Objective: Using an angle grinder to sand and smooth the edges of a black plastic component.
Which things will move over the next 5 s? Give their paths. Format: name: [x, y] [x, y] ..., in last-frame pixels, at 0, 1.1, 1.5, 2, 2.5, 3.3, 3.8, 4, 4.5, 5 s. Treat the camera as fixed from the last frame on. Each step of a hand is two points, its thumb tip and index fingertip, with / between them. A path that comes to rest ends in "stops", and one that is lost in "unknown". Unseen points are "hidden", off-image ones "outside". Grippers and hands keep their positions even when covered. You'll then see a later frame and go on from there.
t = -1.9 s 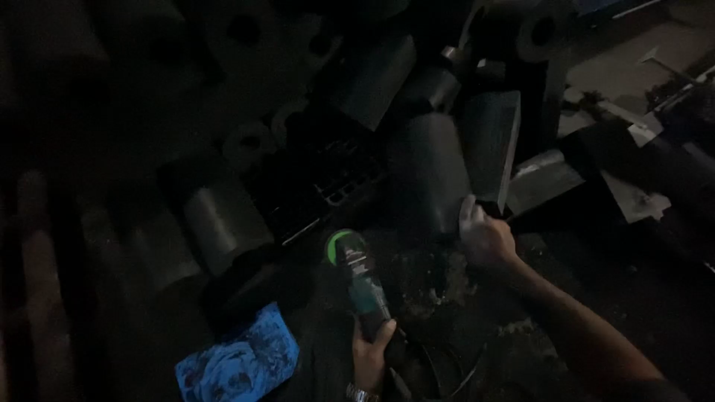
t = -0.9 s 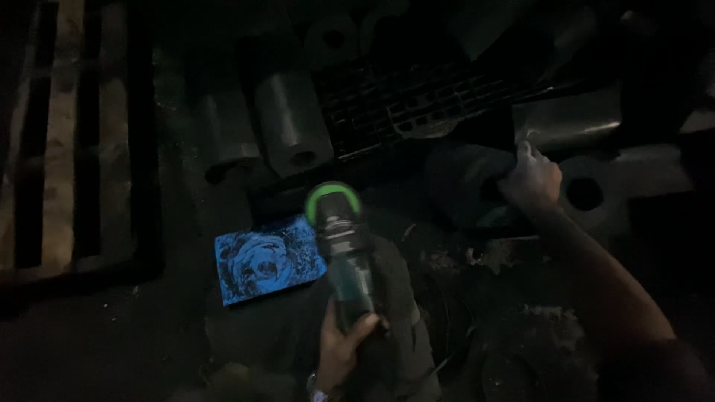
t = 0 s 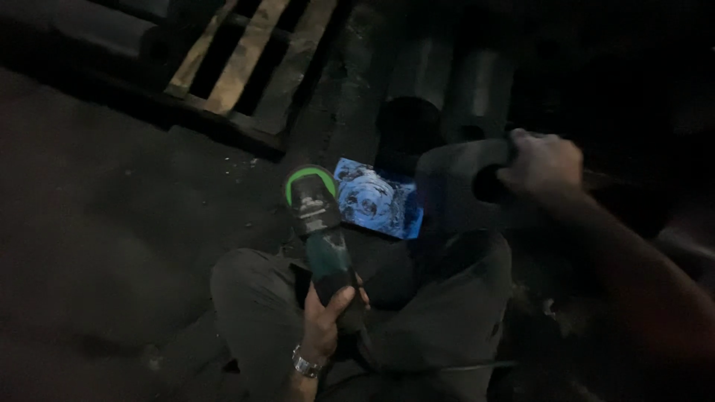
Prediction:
angle grinder with green disc: [323, 237] [374, 253] [472, 252] [470, 268] [446, 261] [441, 271] [436, 270] [478, 273] [475, 272] [435, 258]
black D-shaped plastic component with bore: [475, 188] [395, 181] [395, 181] [390, 181] [392, 184] [392, 187] stops
left hand: [347, 287]/[350, 272] [385, 315]/[376, 284] [460, 308]/[457, 283] [364, 222]/[344, 196] [359, 223]/[347, 198] [357, 231]/[349, 205] [356, 236]/[350, 207] [357, 237]/[352, 211] [359, 240]/[351, 216] [357, 238]/[350, 216]
right hand: [507, 174]/[523, 138] [433, 278]/[433, 264] [477, 267]/[471, 254] [467, 265]/[479, 260] [443, 273]/[460, 258] [440, 287]/[478, 269] [432, 284]/[461, 268] [462, 279]/[478, 271] [461, 282]/[497, 266] [420, 269]/[443, 260]

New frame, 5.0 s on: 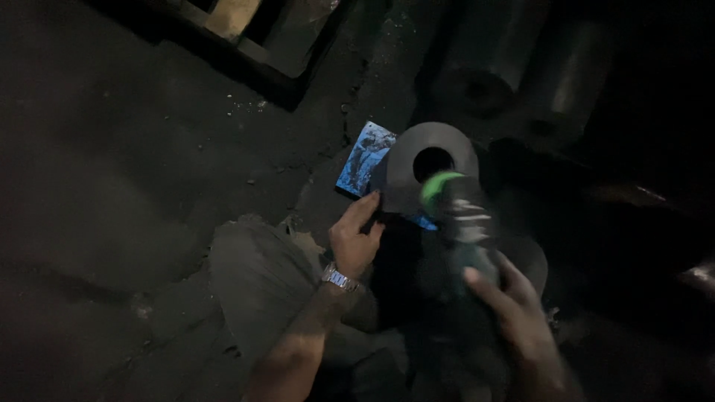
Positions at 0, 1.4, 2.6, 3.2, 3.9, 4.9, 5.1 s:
angle grinder with green disc: [467, 257] [461, 252] [477, 245] [514, 268] [514, 263] [515, 251] [470, 249]
black D-shaped plastic component with bore: [430, 170] [428, 167] [422, 153] [423, 151] [417, 161] [431, 173] [431, 170]
left hand: [378, 218]/[374, 194] [379, 217]/[376, 194] [384, 175]/[372, 153] [390, 172]/[376, 149] [412, 139]/[418, 102] [391, 158]/[377, 129] [390, 155]/[377, 126]
right hand: [454, 270]/[472, 257] [461, 265]/[501, 250] [479, 259]/[498, 240] [511, 273]/[531, 268] [516, 272]/[530, 257] [508, 260]/[529, 243] [473, 260]/[507, 245]

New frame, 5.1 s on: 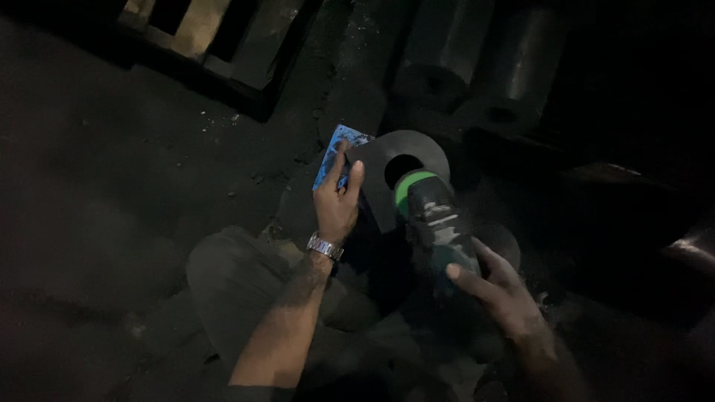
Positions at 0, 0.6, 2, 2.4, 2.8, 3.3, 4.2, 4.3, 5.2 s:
angle grinder with green disc: [444, 251] [482, 248] [484, 227] [500, 251] [473, 243] [442, 254] [446, 259] [461, 254] [471, 248]
left hand: [355, 168]/[342, 142] [359, 166]/[343, 138] [359, 168]/[341, 141] [384, 177]/[338, 144] [378, 167]/[379, 113] [385, 142]/[378, 125] [378, 140]/[374, 126] stops
right hand: [445, 262]/[479, 244] [471, 268]/[509, 245] [474, 242]/[511, 222] [506, 259]/[530, 249] [468, 254]/[485, 230] [447, 277]/[481, 246] [451, 284]/[489, 253] [464, 275]/[501, 246] [469, 271]/[500, 241]

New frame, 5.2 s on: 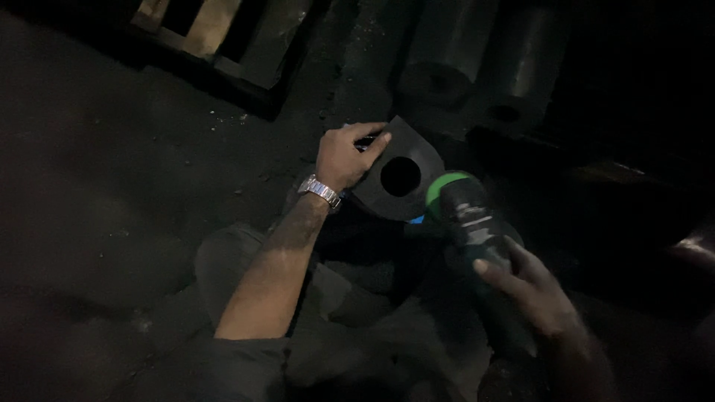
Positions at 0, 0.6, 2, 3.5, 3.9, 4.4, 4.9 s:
angle grinder with green disc: [476, 248] [485, 245] [485, 246] [460, 240] [454, 241] [437, 248] [443, 249]
black D-shaped plastic component with bore: [399, 173] [402, 176] [401, 183] [407, 180] [405, 181] [408, 180] [411, 186]
left hand: [387, 138]/[384, 126] [384, 135]/[385, 130] [403, 173]/[414, 131] [362, 164]/[363, 152] [364, 165]/[364, 152] [363, 164]/[363, 152] [349, 196]/[360, 186]
right hand: [474, 270]/[506, 242] [477, 256]/[509, 235] [483, 254]/[518, 238] [461, 261]/[497, 244] [460, 260]/[485, 242] [448, 265]/[487, 245] [444, 261]/[473, 246]

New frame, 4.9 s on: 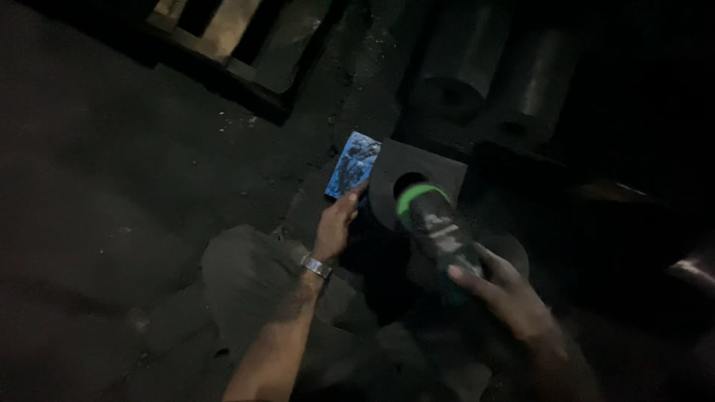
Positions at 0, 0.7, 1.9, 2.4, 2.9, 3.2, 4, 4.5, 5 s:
angle grinder with green disc: [445, 251] [498, 263] [480, 245] [520, 261] [489, 254] [486, 253] [504, 289] [507, 286] [483, 279]
black D-shaped plastic component with bore: [413, 186] [413, 189] [404, 184] [399, 178] [402, 180] [401, 180] [409, 180] [395, 168] [398, 196]
left hand: [351, 196]/[362, 185] [402, 190]/[374, 163] [392, 144]/[395, 136] [388, 141]/[391, 132] [386, 142]/[391, 133] [387, 143]/[390, 136] [379, 133]/[379, 132] [428, 204]/[399, 181] [339, 176]/[341, 199]
right hand: [446, 264]/[474, 248] [496, 270]/[526, 258] [472, 261]/[505, 242] [512, 270]/[537, 259] [483, 260]/[522, 255] [482, 261]/[521, 255] [498, 297]/[519, 288] [513, 289]/[521, 284] [488, 289]/[499, 279]

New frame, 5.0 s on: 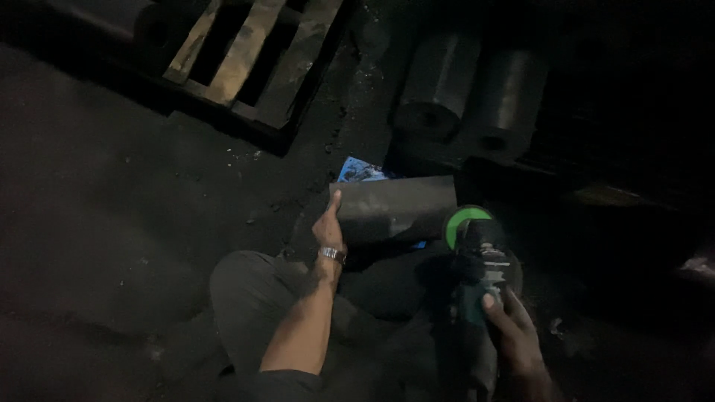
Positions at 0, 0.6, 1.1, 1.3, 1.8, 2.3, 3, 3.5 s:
angle grinder with green disc: [480, 285] [363, 243] [325, 235] [324, 236] [381, 233] [345, 235] [452, 226] [421, 226]
left hand: [338, 195]/[342, 217] [340, 271]/[346, 284] [340, 274]/[331, 275] [337, 273]/[332, 279] [389, 271]/[379, 272] [359, 274]/[359, 278] [460, 269]/[443, 267] [428, 267]/[416, 268]
right hand: [485, 293]/[497, 285] [357, 248]/[365, 238] [319, 230]/[326, 229] [316, 232]/[324, 230] [380, 225]/[380, 230] [339, 230]/[345, 229] [460, 218]/[453, 221] [425, 221]/[420, 223]

